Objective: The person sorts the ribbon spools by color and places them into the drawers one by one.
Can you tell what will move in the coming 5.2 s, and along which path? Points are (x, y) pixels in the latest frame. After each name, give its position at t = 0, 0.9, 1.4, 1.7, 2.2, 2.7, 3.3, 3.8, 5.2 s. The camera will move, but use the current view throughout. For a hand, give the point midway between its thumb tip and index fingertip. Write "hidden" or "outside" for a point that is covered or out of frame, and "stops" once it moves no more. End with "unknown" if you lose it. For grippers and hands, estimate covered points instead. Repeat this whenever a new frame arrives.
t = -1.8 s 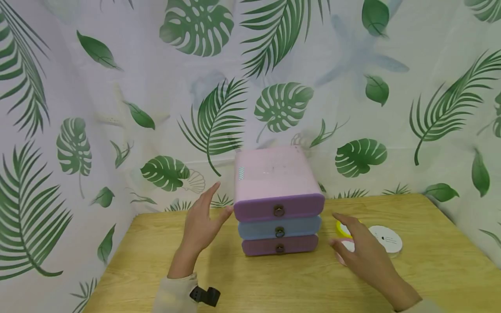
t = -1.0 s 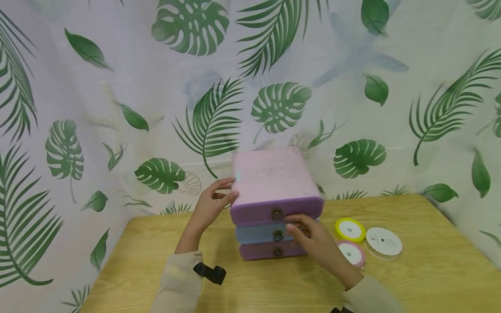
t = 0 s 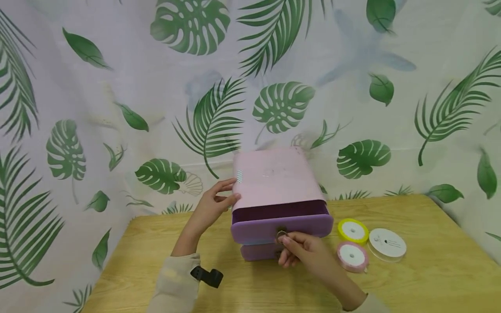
purple drawer with ring pull: (282, 228) (286, 250) stops
pink ribbon spool: (353, 256) (353, 256) (353, 256) (353, 256) (355, 257) (354, 258) (363, 250) (364, 218) (289, 243)
right hand: (284, 234) (306, 275) (354, 255) (361, 249) (349, 250) (350, 248) (361, 244) (363, 212) (298, 220)

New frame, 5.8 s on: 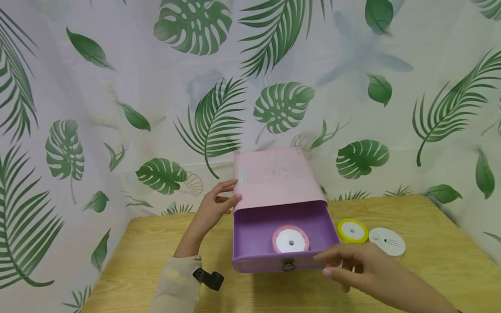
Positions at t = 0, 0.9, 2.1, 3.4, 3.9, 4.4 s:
purple drawer with ring pull: (287, 252) (287, 253) (280, 212) stops
blue drawer with ring pull: hidden hidden (276, 233) (281, 234) (284, 248) (287, 266)
right hand: (322, 255) (289, 266) (282, 218) (284, 241) (289, 263) (294, 285)

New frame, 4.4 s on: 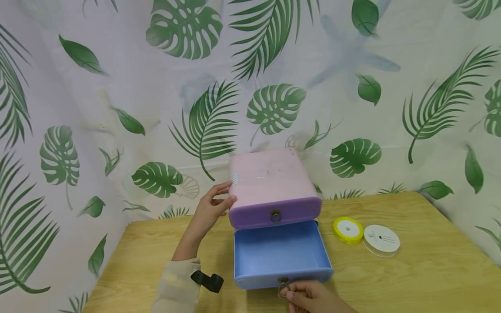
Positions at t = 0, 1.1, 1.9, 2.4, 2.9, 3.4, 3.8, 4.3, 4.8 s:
white ribbon spool: (381, 239) (381, 239) (382, 239) (385, 240) (381, 233) (342, 235) (305, 241) (286, 249) (290, 257)
right hand: (290, 284) (381, 234) (381, 233) (383, 232) (380, 225) (344, 226) (309, 231) (293, 239) (298, 234)

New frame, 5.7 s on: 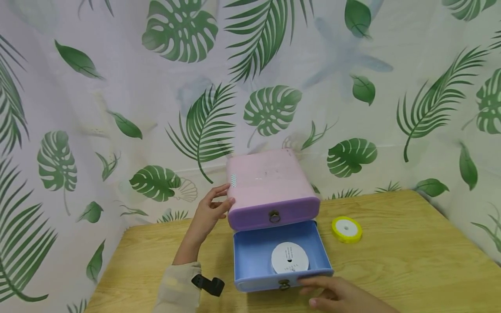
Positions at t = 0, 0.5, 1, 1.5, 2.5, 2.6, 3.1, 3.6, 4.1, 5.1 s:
blue drawer with ring pull: (283, 271) (283, 272) (282, 259) (276, 237) stops
mauve drawer with ring pull: hidden hidden hidden (275, 254) (275, 254) (275, 254) (275, 254) (276, 252) (277, 255) (284, 286)
right hand: (307, 281) (291, 285) (286, 264) (279, 239) (290, 241) (292, 243) (290, 248) (280, 252) (281, 259) (294, 306)

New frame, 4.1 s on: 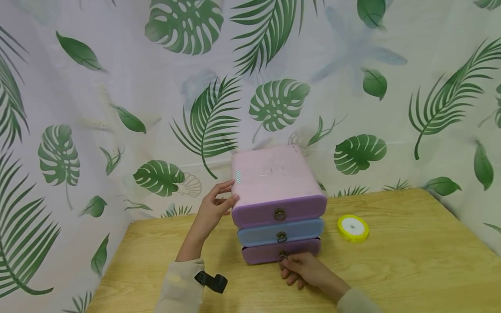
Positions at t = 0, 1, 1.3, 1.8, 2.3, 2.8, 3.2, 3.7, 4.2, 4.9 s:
mauve drawer with ring pull: (282, 253) (289, 285) stops
yellow ribbon spool: (353, 227) (353, 227) (353, 227) (353, 227) (353, 227) (352, 228) (355, 230) (345, 247) (315, 262) (286, 272)
right hand: (286, 257) (298, 305) (310, 305) (356, 265) (362, 227) (354, 223) (354, 226) (347, 240) (320, 252) (295, 258)

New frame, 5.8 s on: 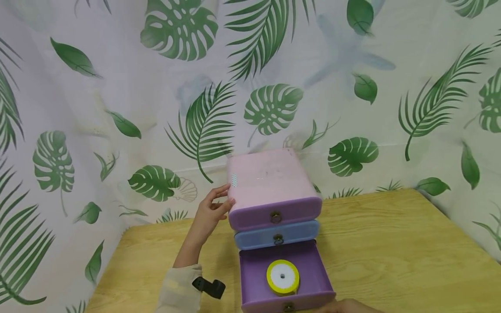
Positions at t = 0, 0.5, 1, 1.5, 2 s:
mauve drawer with ring pull: (287, 291) (287, 291) (285, 282) (283, 274) (278, 254)
right hand: (318, 305) (300, 304) unknown

